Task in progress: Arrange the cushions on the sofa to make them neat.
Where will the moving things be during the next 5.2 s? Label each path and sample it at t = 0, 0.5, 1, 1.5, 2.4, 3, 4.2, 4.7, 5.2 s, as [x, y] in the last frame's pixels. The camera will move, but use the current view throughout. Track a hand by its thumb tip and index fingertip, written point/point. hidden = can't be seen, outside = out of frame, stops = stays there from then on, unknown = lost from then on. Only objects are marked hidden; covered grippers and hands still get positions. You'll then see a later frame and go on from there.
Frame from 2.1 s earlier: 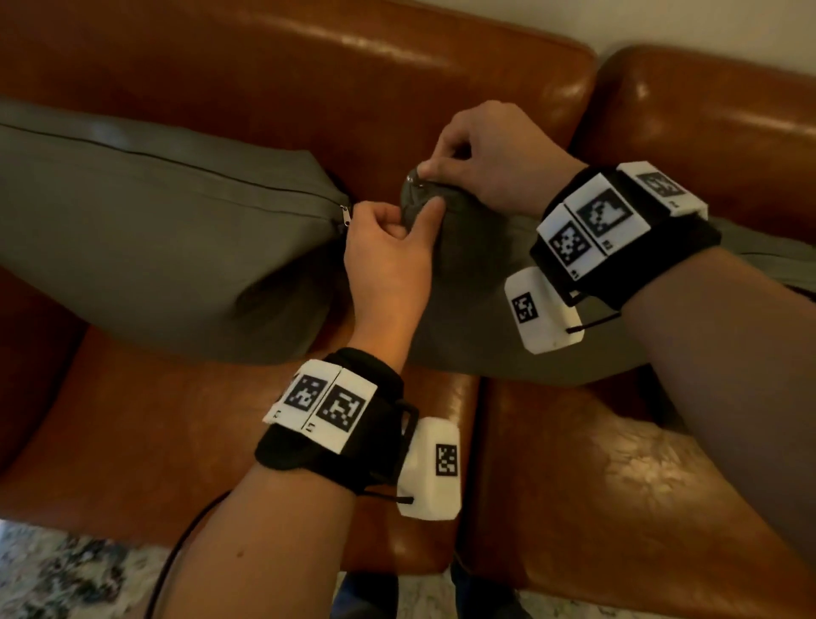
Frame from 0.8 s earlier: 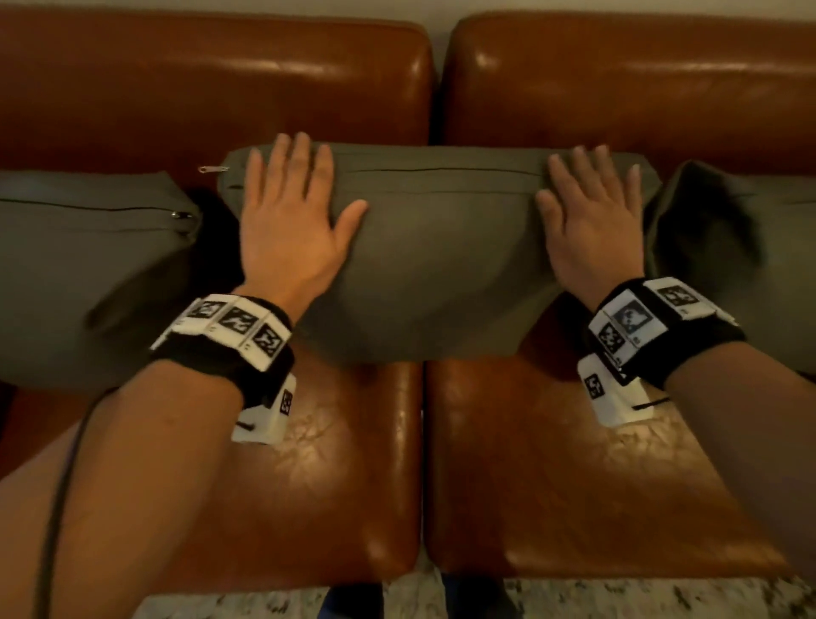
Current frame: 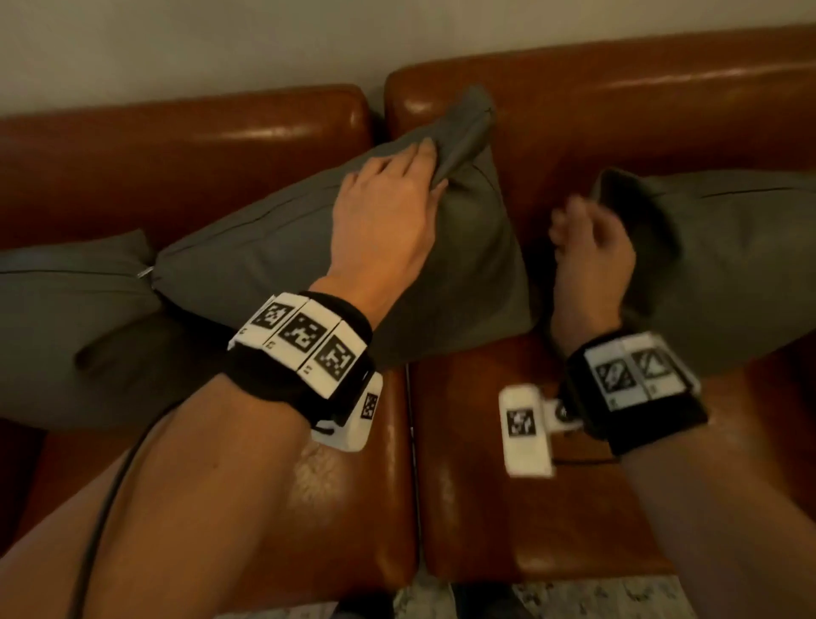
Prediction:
grey-green zippered cushion: [376, 255] [419, 202] [387, 197] [382, 262] [375, 264] [365, 268] [370, 260] [382, 260] [383, 248]
left hand: [445, 175]/[429, 131] [207, 62]/[236, 76] [250, 301]/[271, 304] [217, 221]/[236, 225] [294, 213]/[264, 192] [262, 222]/[226, 193] [371, 213]/[366, 189] [426, 235]/[419, 193] [425, 230]/[416, 192]
right hand: [575, 206]/[572, 202] [503, 327]/[474, 356] [567, 142]/[612, 135] [514, 213]/[554, 207] [433, 197]/[455, 171] [451, 187]/[480, 154] [376, 215]/[379, 182] [544, 255]/[541, 237] [528, 254]/[532, 234]

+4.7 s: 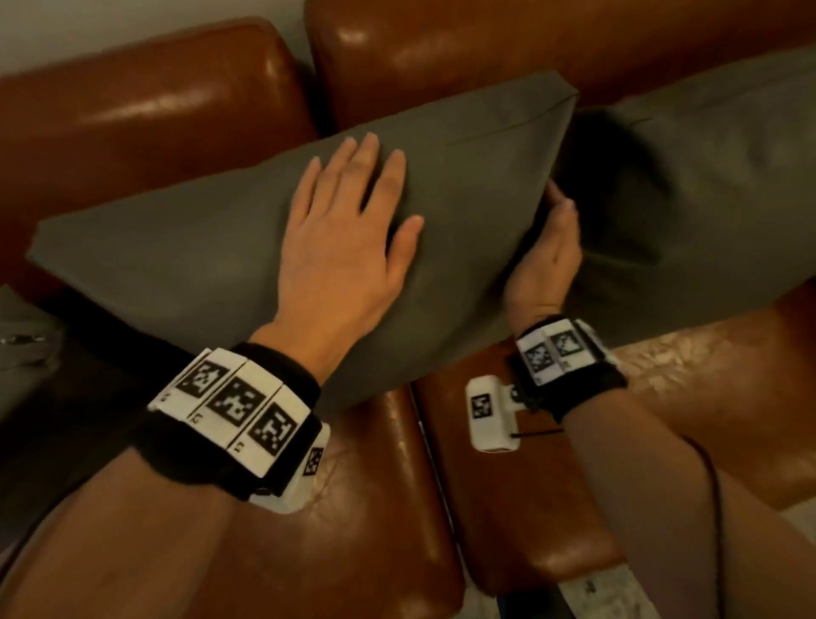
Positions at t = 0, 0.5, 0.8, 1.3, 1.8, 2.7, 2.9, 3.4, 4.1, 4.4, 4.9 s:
grey-green zippered cushion: [351, 255] [348, 239] [351, 248] [342, 241] [345, 234] [321, 265] [341, 245] [348, 256] [350, 253] [360, 249] [366, 258]
left hand: [408, 209]/[384, 152] [403, 203]/[379, 151] [411, 215]/[391, 164] [400, 212]/[379, 159] [400, 218]/[380, 165] [351, 384]/[369, 371] [371, 394]/[386, 379] [156, 329]/[179, 312] [369, 204]/[304, 164] [435, 238]/[401, 182] [431, 340]/[419, 281]
right hand: [563, 206]/[548, 185] [539, 210]/[534, 183] [521, 245]/[505, 243] [519, 322]/[520, 325] [504, 278]/[516, 254] [374, 339]/[369, 357] [406, 348]/[402, 352] [520, 231]/[530, 226] [504, 222]/[506, 217] [513, 227]/[508, 220] [447, 298]/[444, 312]

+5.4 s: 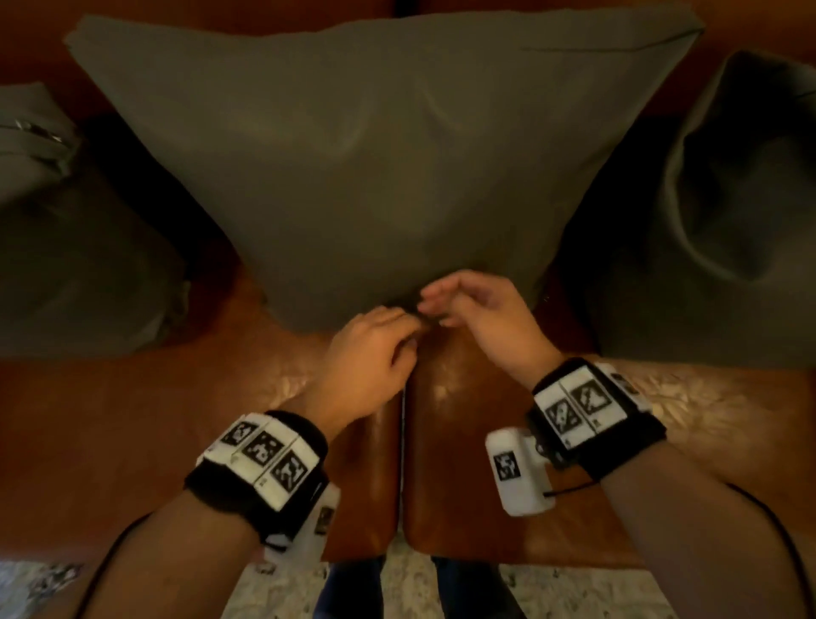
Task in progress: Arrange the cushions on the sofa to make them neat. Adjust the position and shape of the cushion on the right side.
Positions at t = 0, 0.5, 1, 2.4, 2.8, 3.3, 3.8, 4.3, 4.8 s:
grey-green zippered cushion: [395, 160] [367, 177] stops
grey-green zippered cushion: [733, 223] [733, 223] [733, 223] outside outside outside outside outside outside
left hand: [412, 342]/[430, 328] [254, 341]/[268, 326] [516, 380]/[539, 398] [720, 157]/[712, 182] [766, 176]/[770, 200] [755, 141]/[718, 157] [711, 148]/[720, 157] [716, 141]/[723, 151] [756, 148]/[723, 147]
right hand: [445, 307]/[425, 303] [558, 369]/[546, 367] outside [797, 131]/[774, 92] outside outside outside [775, 159]/[770, 141] [750, 114]/[774, 137]

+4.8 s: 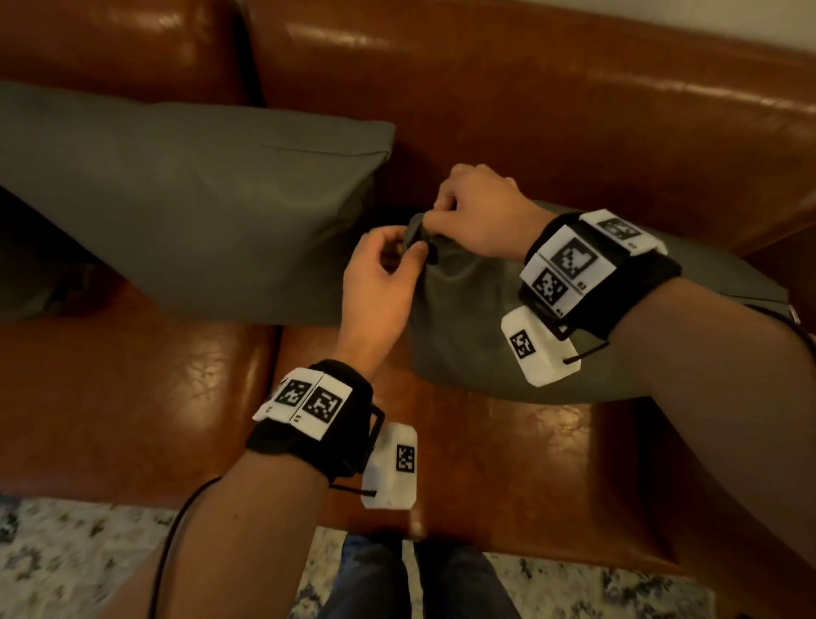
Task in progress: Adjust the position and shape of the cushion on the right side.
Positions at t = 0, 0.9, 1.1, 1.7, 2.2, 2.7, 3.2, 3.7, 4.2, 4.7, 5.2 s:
grey-green zippered cushion: [580, 300] [576, 300] [574, 300] [560, 284] [567, 290] [593, 291] [631, 297] [786, 327] [711, 305] [605, 291] [694, 302]
left hand: [419, 241]/[413, 234] [410, 207]/[407, 234] [420, 227]/[409, 242] [399, 202]/[411, 211] [435, 195]/[419, 186] [632, 294]/[634, 265] [775, 344]/[764, 248] [812, 254]/outside [699, 208]/[733, 164] [687, 261]/[665, 183] [730, 203]/[681, 205]
right hand: [422, 216]/[444, 233] [430, 194]/[441, 203] [419, 195]/[432, 211] [477, 249]/[490, 204] [506, 246]/[518, 206] [815, 286]/[794, 304] [740, 354]/[713, 354] [661, 405]/[641, 402] [688, 394]/[652, 392] [697, 369]/[700, 370] [776, 346]/[784, 338]

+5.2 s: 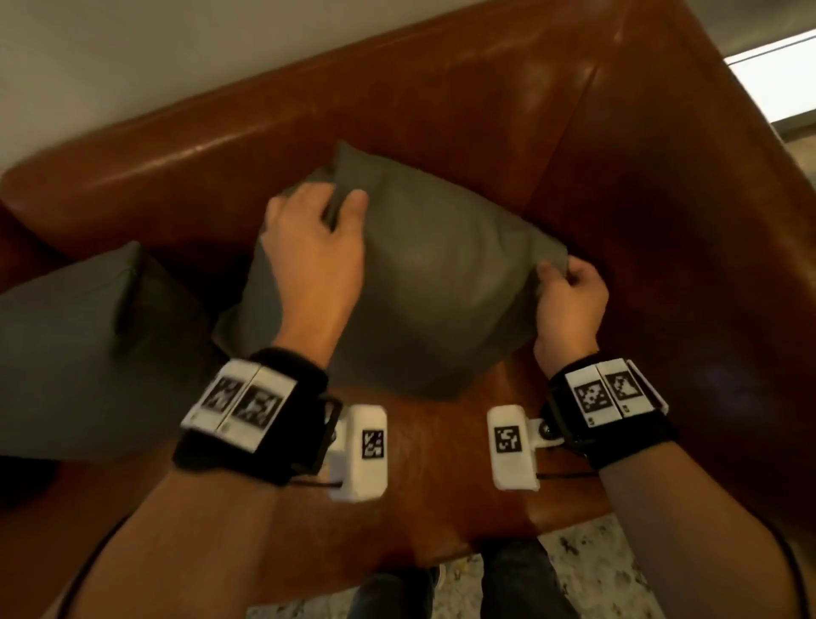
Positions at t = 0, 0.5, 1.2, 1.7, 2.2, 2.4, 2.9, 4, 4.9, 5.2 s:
grey-green zippered cushion: [402, 274] [387, 284] [400, 285] [383, 293] [386, 293] [382, 301] [379, 305] [373, 305] [367, 308] [366, 309]
left hand: [355, 191]/[344, 205] [299, 312]/[297, 348] [296, 283]/[292, 285] [256, 281]/[263, 275] [255, 264]/[265, 273] [251, 263]/[263, 271] [250, 278]/[253, 279] [233, 286]/[231, 284] [219, 285]/[217, 295] [234, 303]/[243, 308]
right hand: [548, 262]/[555, 252] [473, 235]/[505, 188] [286, 261]/[298, 251] [280, 245]/[295, 252] [263, 252]/[258, 231] [272, 264]/[256, 261] [263, 250]/[271, 253] [237, 260]/[260, 256] [218, 256]/[246, 259] [218, 257]/[258, 260]

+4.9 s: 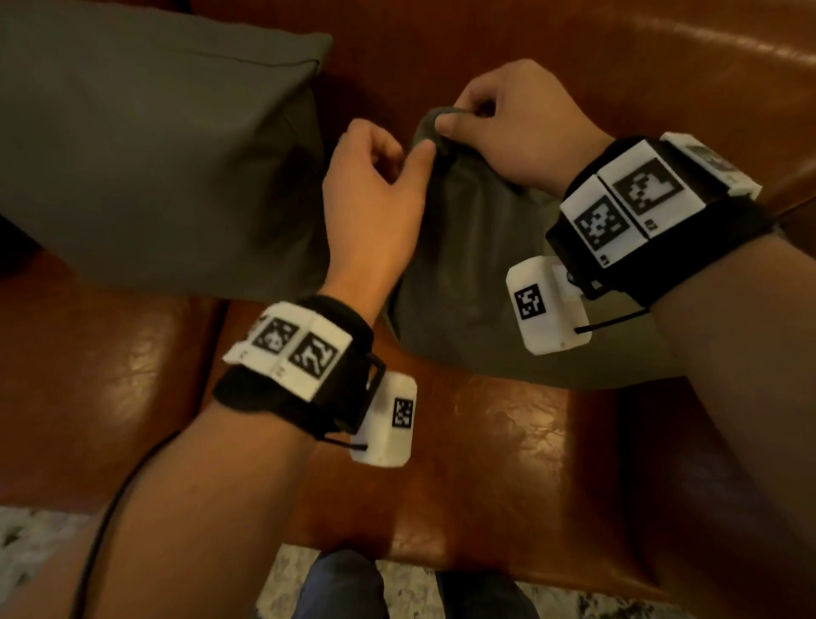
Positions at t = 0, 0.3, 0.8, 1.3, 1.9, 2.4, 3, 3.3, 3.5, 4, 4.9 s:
grey-green zippered cushion: [580, 268] [576, 269] [580, 255] [589, 254] [597, 258] [604, 262] [610, 274] [589, 275] [609, 270] [576, 271] [600, 259]
left hand: [424, 144]/[404, 157] [419, 179]/[426, 190] [423, 154]/[422, 188] [450, 132]/[445, 164] [439, 134]/[444, 150] [435, 116]/[432, 150] [440, 129]/[436, 154] [552, 143]/[540, 115] [729, 252]/[716, 245] [806, 249]/[776, 217] [745, 199]/[766, 199]
right hand: [438, 110]/[452, 136] [439, 110]/[459, 146] [479, 122]/[485, 116] [475, 163]/[484, 124] [463, 205]/[510, 136] [462, 209]/[508, 141] [489, 210]/[531, 141] [755, 234]/[779, 203] [794, 275]/[779, 267] [734, 273]/[733, 279] [737, 253]/[752, 251]

